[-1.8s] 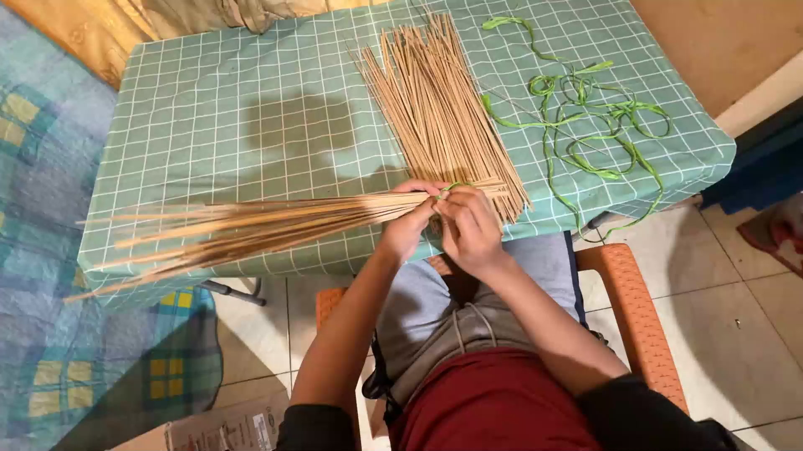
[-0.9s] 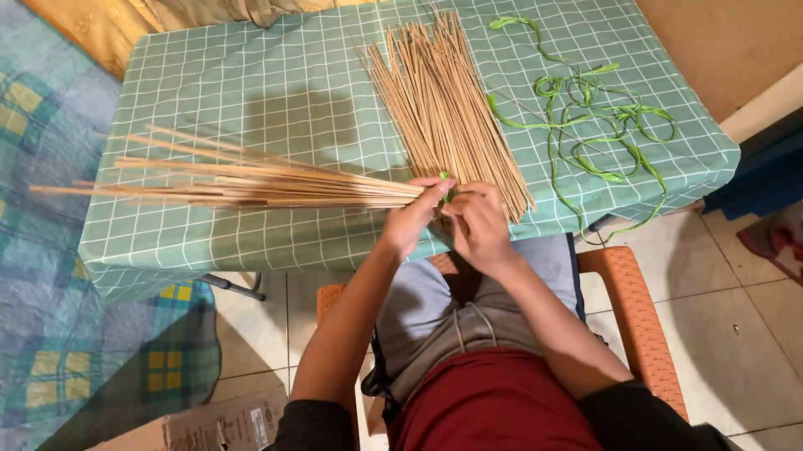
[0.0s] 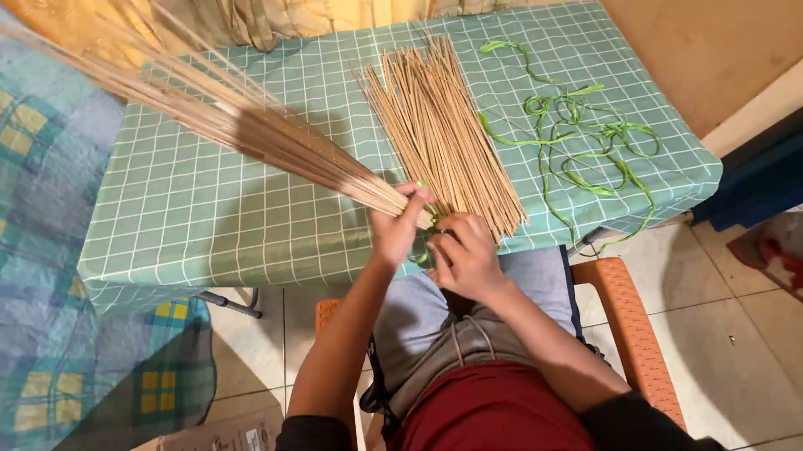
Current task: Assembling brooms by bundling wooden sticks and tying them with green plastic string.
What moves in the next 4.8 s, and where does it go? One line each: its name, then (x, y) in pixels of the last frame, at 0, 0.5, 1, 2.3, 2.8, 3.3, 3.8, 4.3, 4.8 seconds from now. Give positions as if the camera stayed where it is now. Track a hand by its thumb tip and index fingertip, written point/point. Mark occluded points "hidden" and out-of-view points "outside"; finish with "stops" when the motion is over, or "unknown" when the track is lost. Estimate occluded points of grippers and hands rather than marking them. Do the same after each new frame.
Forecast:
stick bundle tied with green string: (295, 144) (341, 120) (521, 94) (524, 145) stops
left hand: (426, 187)/(425, 188) (427, 199)/(438, 199) (375, 184)/(390, 180) (362, 182)/(368, 189) (370, 189)/(373, 192) (376, 187)/(378, 193) (397, 192)/(399, 193) (409, 197)/(408, 195) (420, 190)/(429, 196)
right hand: (431, 241)/(433, 243) (443, 226)/(443, 197) (548, 174)/(548, 145) unknown

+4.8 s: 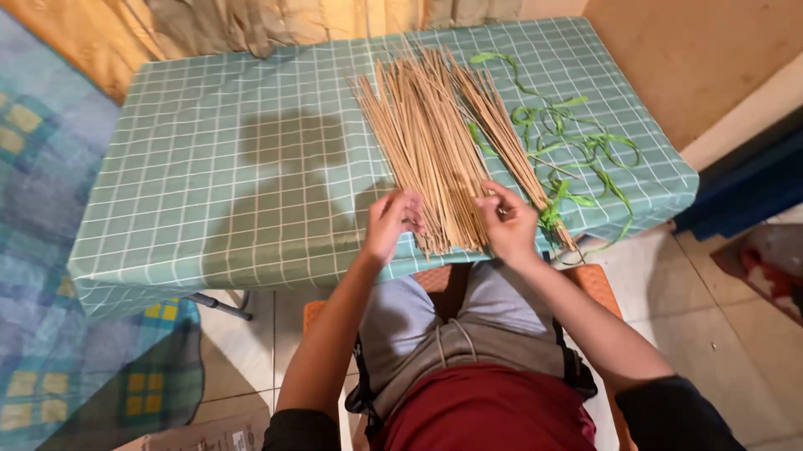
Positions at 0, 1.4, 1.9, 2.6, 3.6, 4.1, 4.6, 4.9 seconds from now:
untied bunch of wooden sticks: hidden (363, 180) (369, 179) (368, 179) (367, 176) (344, 180) (336, 163) (324, 170)
left hand: (410, 193)/(419, 200) (377, 182)/(396, 209) (383, 181)/(395, 209) (385, 184)/(398, 211) (378, 183)/(413, 190) (353, 185)/(377, 174) (355, 187)/(388, 190) (342, 189)/(360, 197)
right hand: (478, 202)/(480, 184) (499, 203)/(499, 185) (514, 187)/(516, 162) (495, 208)/(493, 186) (448, 256)/(432, 251) (444, 246)/(440, 231) (430, 265)/(426, 236) (440, 290)/(418, 249)

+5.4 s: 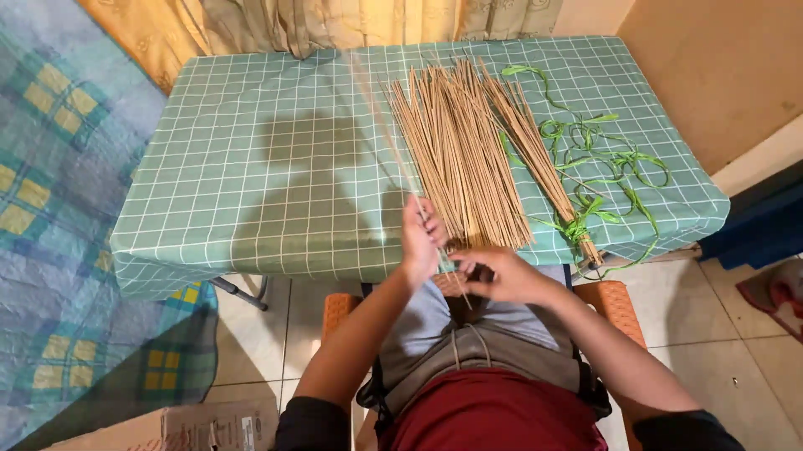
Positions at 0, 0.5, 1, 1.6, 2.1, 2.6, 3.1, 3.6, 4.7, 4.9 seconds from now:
untied bunch of wooden sticks: (400, 169) (383, 166) (412, 173) (409, 164) (403, 163) (402, 163) (393, 164) (422, 155) (420, 163) (424, 170)
left hand: (411, 196)/(428, 213) (391, 192)/(414, 205) (417, 197)/(438, 218) (410, 191)/(426, 211) (407, 190)/(425, 205) (415, 181)/(439, 194) (386, 184)/(417, 206) (417, 189)/(436, 210) (438, 188)/(449, 208) (448, 192)/(452, 210)
right hand: (461, 289)/(447, 259) (452, 322)/(438, 262) (448, 293)/(448, 269) (496, 231)/(501, 217) (511, 223)/(510, 203) (488, 241)/(487, 216) (438, 295)/(437, 257) (476, 236)/(477, 237) (474, 256)/(475, 223) (455, 268)/(456, 232)

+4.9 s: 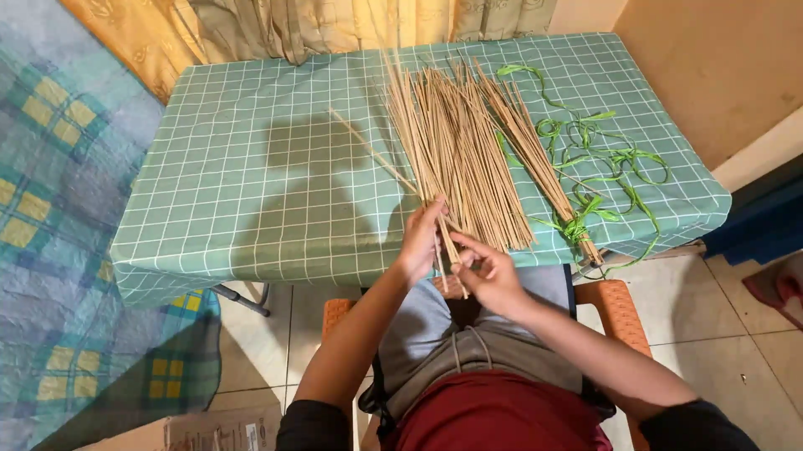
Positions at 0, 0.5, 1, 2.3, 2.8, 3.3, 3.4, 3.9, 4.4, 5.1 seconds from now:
untied bunch of wooden sticks: (418, 173) (395, 177) (390, 167) (403, 170) (376, 165) (382, 171) (380, 171) (373, 161) (364, 159) (357, 168)
left hand: (443, 194)/(447, 212) (411, 191)/(431, 212) (400, 189)/(416, 206) (440, 193)/(433, 210) (395, 183)/(405, 202) (402, 187)/(416, 203) (401, 188)/(416, 205) (406, 190)/(427, 220) (401, 191)/(421, 204) (373, 188)/(397, 198)
right hand: (452, 270)/(451, 234) (462, 265)/(452, 253) (469, 235)/(482, 211) (468, 262)/(455, 243) (442, 305)/(448, 299) (454, 290)/(451, 286) (448, 298)/(445, 287) (455, 267)/(450, 257) (458, 259)/(455, 255) (459, 317)/(442, 260)

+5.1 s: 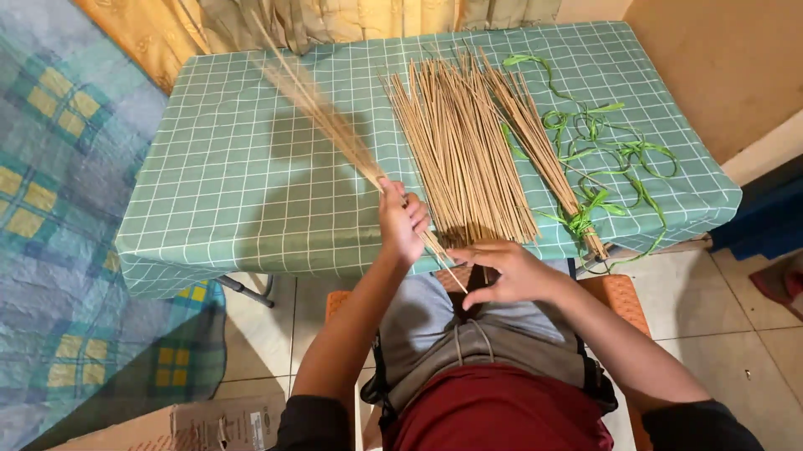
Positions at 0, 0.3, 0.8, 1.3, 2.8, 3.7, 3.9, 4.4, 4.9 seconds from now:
untied bunch of wooden sticks: (361, 160) (394, 156) (383, 152) (391, 153) (356, 163) (406, 150) (388, 150) (389, 150) (415, 156)
left hand: (377, 180)/(401, 191) (406, 183)/(427, 204) (387, 176)/(407, 195) (414, 180)/(416, 198) (394, 183)/(397, 184) (444, 191)/(435, 197) (433, 186)/(423, 192) (413, 178)/(426, 180) (413, 186)/(442, 202)
right hand: (463, 311)/(446, 254) (450, 274)/(452, 243) (495, 234)/(494, 212) (506, 216)/(511, 188) (502, 234)/(483, 225) (450, 274)/(441, 259) (450, 268)/(453, 253) (454, 268)/(467, 269) (444, 278)/(458, 268)

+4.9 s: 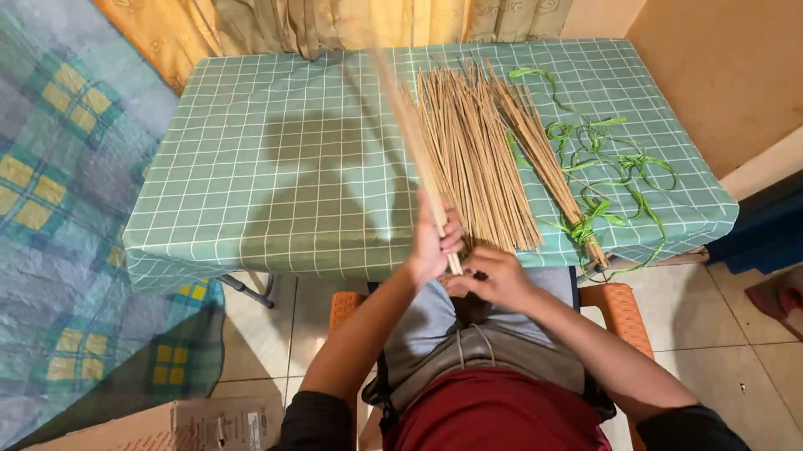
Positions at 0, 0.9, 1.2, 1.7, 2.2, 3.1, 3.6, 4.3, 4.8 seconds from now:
untied bunch of wooden sticks: (423, 160) (425, 160) (398, 152) (393, 150) (397, 152) (395, 151) (400, 158) (421, 153) (418, 158)
left hand: (420, 189)/(448, 206) (420, 188)/(445, 206) (400, 184)/(426, 200) (395, 181)/(420, 197) (401, 181)/(424, 198) (405, 178)/(425, 198) (390, 180)/(418, 196) (453, 194)/(450, 202) (435, 187)/(442, 209)
right hand: (447, 281)/(462, 271) (452, 272)/(455, 269) (484, 231)/(493, 224) (497, 234)/(499, 219) (517, 217)/(518, 194) (493, 230)/(498, 224) (525, 217)/(524, 196) (471, 252)/(468, 226) (445, 275)/(455, 260)

